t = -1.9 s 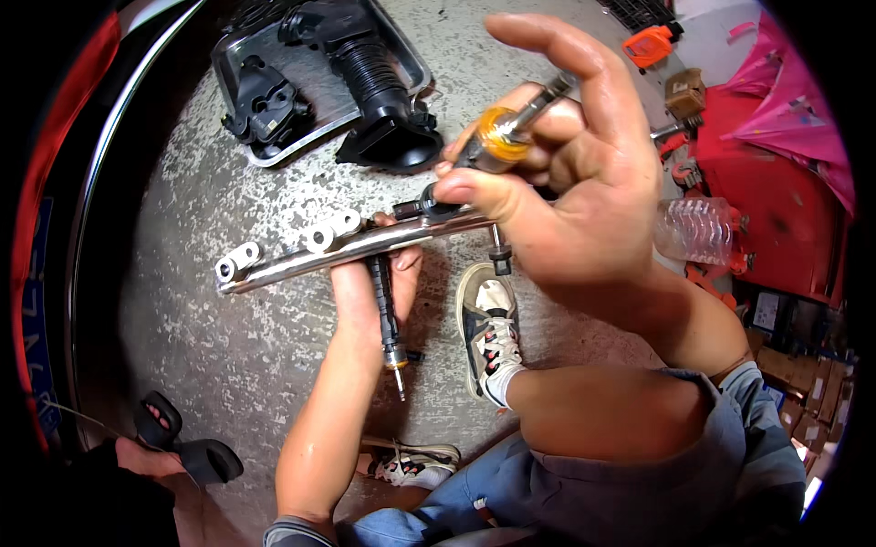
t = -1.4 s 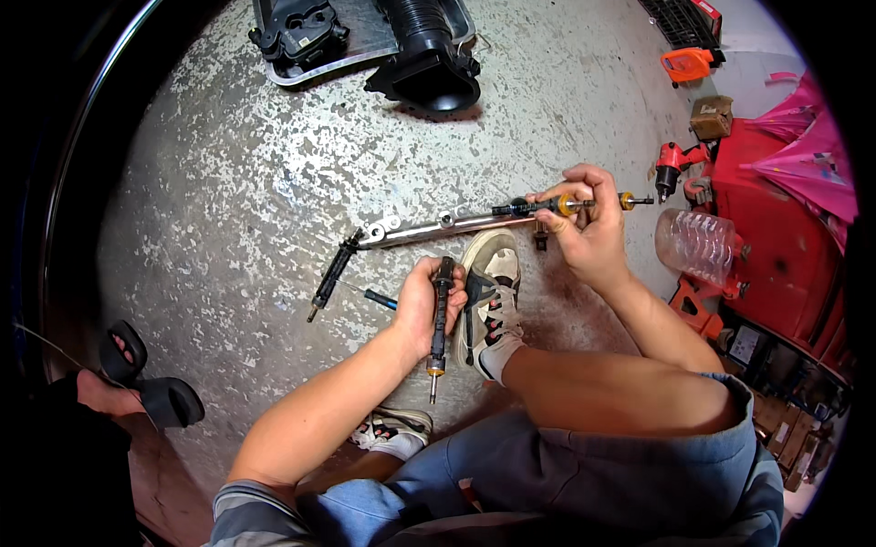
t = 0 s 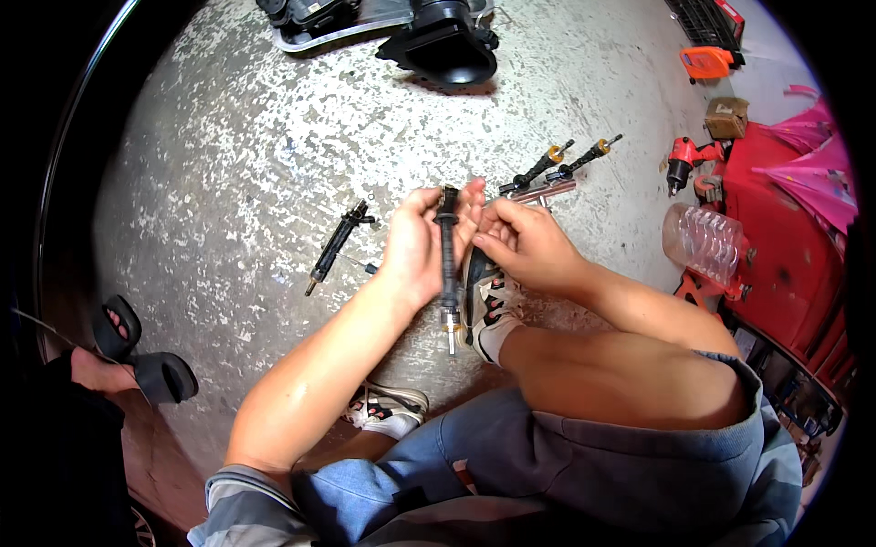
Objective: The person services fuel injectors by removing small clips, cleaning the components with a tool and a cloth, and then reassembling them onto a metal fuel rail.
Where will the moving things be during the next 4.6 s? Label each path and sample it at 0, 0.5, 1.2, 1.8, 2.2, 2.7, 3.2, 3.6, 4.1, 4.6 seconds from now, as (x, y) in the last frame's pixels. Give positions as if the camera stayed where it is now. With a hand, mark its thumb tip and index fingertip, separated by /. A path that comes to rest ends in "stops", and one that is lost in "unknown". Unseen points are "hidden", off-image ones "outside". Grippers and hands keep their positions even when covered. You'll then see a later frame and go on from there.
black fuel injector: (448, 264) (428, 260) (296, 243) (367, 240) (399, 266) (403, 276) (411, 280) (412, 284) stops
blue-handled pick tool: (371, 268) (375, 270) (380, 273) (523, 231) (514, 232) (507, 238) (497, 255) (485, 255) (476, 258) (481, 247)
left hand: (433, 189)/(460, 188) (425, 173)/(449, 174) (276, 164)/(285, 161) (370, 164)/(384, 166) (402, 198)/(414, 203) (405, 207)/(420, 213) (412, 214)/(426, 221) (412, 217)/(428, 225) (415, 221)/(429, 229) (417, 223)/(430, 233)
right hand: (480, 242)/(488, 232) (465, 217)/(467, 190) (400, 300)/(411, 270) (537, 251)/(538, 239) (527, 252)/(532, 244) (521, 261)/(528, 252) (497, 277)/(512, 267) (481, 279)/(493, 287) (470, 286)/(484, 292) (472, 271)/(480, 285)

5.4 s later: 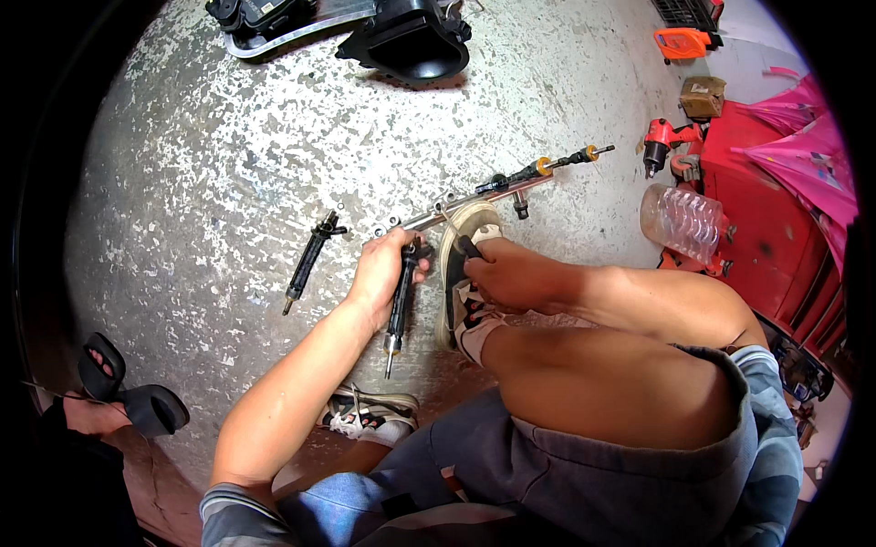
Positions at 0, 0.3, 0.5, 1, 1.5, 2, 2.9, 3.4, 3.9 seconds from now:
black fuel injector: (401, 301) (375, 267) (384, 268) (387, 273) (372, 268) (351, 224) (347, 173) (368, 126) (386, 116)
blue-handled pick tool: (467, 246) (462, 252) (456, 252) (454, 255) (467, 246) (494, 192) (382, 127) stops
left hand: (404, 231)/(421, 241) (383, 192)/(402, 206) (389, 190)/(406, 205) (388, 200)/(401, 211) (378, 199)/(402, 188) (356, 140)/(376, 142) (297, 111)/(320, 101) (287, 91)/(306, 72) (292, 74)/(296, 54)
right hand: (469, 267)/(477, 289) (456, 267)/(464, 281) (445, 246)/(445, 257) (439, 246)/(433, 251) (456, 233)/(457, 249) (467, 189)/(469, 210) (367, 149)/(352, 175) (380, 147)/(371, 162) (403, 149)/(391, 159)

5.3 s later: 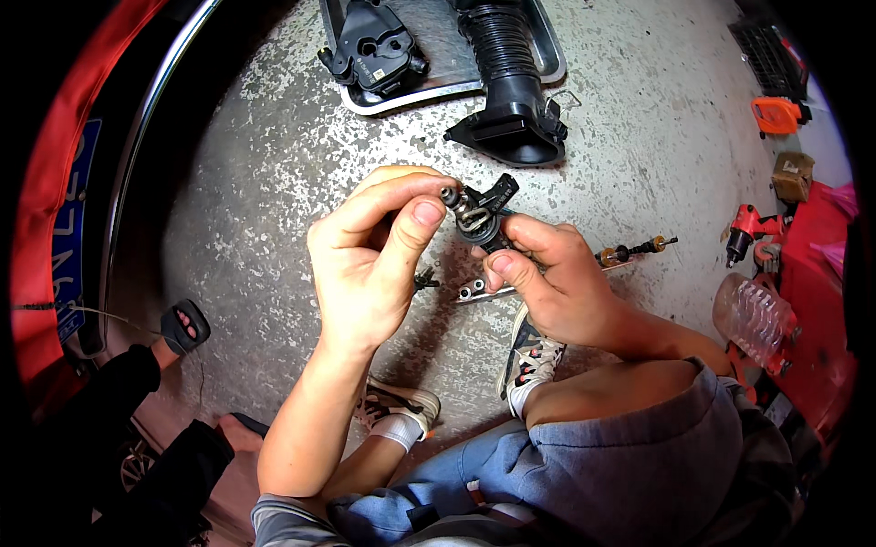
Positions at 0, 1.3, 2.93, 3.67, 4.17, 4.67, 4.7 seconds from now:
black fuel injector: (493, 235) (526, 193) (521, 208) (521, 208) hidden hidden hidden
black fuel injector: (423, 280) (423, 280) (324, 319) (368, 315) (402, 289) (416, 296) (415, 296)
small black O-ring: hidden hidden hidden (416, 287) (406, 253) (417, 252) (417, 252)
left hand: (441, 205)/(446, 180) (375, 267)/(388, 264) (336, 329)/(326, 323) (413, 294)/(407, 297) (456, 298)/(451, 287) (468, 314)/(465, 290) (469, 314)/(466, 289)
right hand: (493, 254)/(490, 261) (542, 205)/(538, 198) (432, 284)/(430, 274) (420, 296)/(408, 282) (415, 268)/(414, 257) (432, 293)/(413, 265) (433, 295)/(412, 266)

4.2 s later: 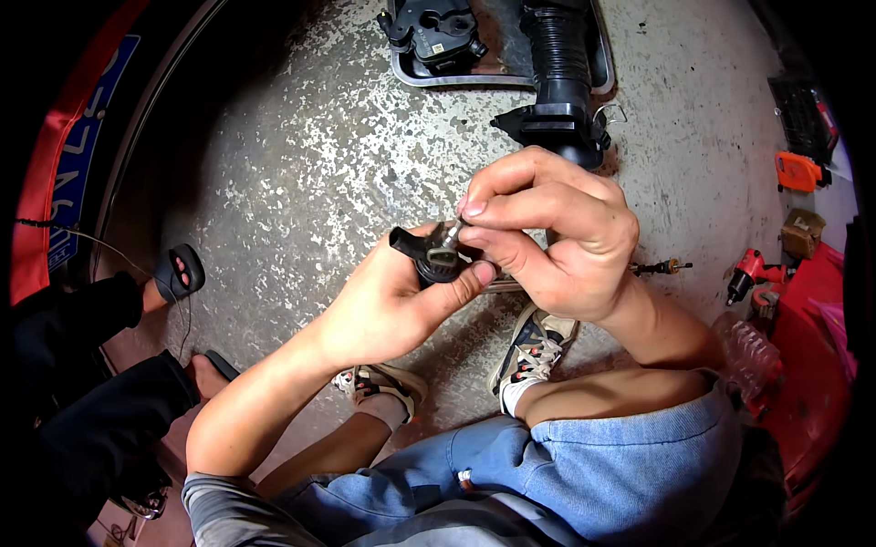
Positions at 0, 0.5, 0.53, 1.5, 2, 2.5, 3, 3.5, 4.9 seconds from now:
black fuel injector: (435, 260) (450, 268) (449, 268) (482, 257) (485, 267) (483, 269) (492, 264) (464, 209) (505, 241)
small black O-ring: (463, 219) (478, 219) (479, 219) (515, 220) (546, 221) (527, 237) (530, 230) (451, 168) hidden
left hand: (493, 277)/(485, 267) (508, 294)/(505, 270) (511, 293)/(507, 269) (545, 291)/(534, 273) (523, 288)/(519, 268) (526, 293)/(531, 263) (558, 294)/(551, 270) (573, 226)/(551, 194) (261, 130)/(285, 35)
right hand: (466, 237)/(473, 224) (486, 263)/(476, 231) (487, 265)/(474, 231) (520, 260)/(499, 215) (571, 237)/(534, 215) (547, 233)/(519, 225) (522, 240)/(508, 212) (505, 290)/(478, 144) (489, 276)/(488, 228)

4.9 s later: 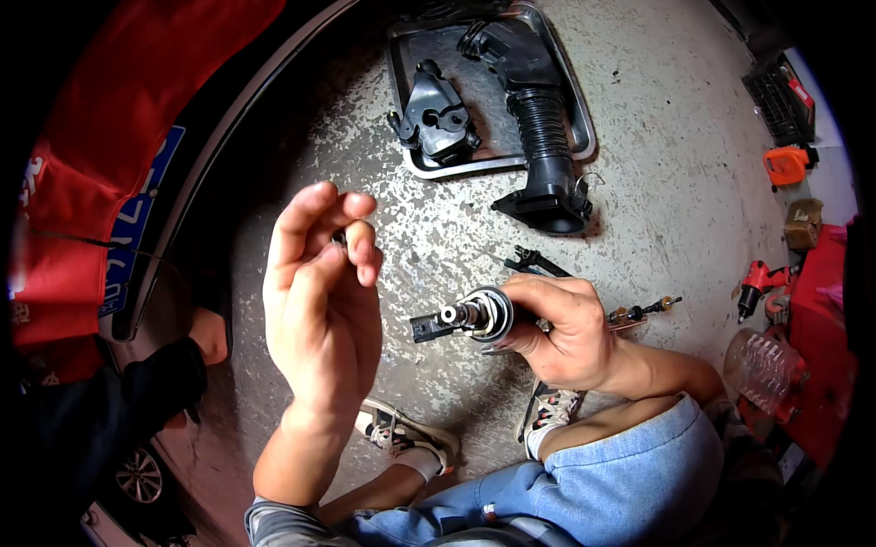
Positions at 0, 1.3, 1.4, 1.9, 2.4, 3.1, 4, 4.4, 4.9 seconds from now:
black fuel injector: (489, 315) (486, 313) (492, 305) (478, 287) (493, 288) (715, 238) hidden hidden hidden
left hand: (329, 255)/(331, 184) (392, 280)/(425, 189) (420, 276)/(428, 192) (430, 246)/(422, 194) (367, 271)/(395, 188) (500, 270)/(497, 264) unknown
right hand: (485, 338)/(482, 305) (498, 337)/(500, 329) (500, 333)/(508, 335) (486, 311)/(494, 327) (483, 313)/(483, 305) (706, 258)/(672, 242) unknown

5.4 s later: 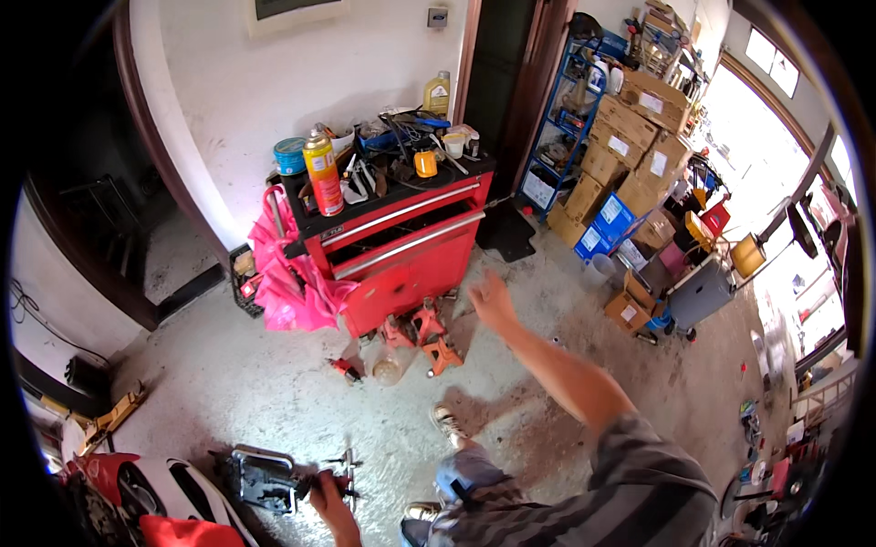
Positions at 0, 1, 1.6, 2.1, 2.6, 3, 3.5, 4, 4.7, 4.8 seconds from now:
black fuel injector: (315, 485) outside outside (344, 546) stops
yellow oil can with long spout: (426, 163) (348, 317) (338, 526) (347, 521) (349, 522) stops
left hand: (327, 473)/(335, 471) outside outside/(328, 542) outside/(338, 540) stops
right hand: (477, 282)/(493, 260) (348, 310)/(339, 284) (343, 530)/(329, 537) (350, 524)/(339, 532) stops

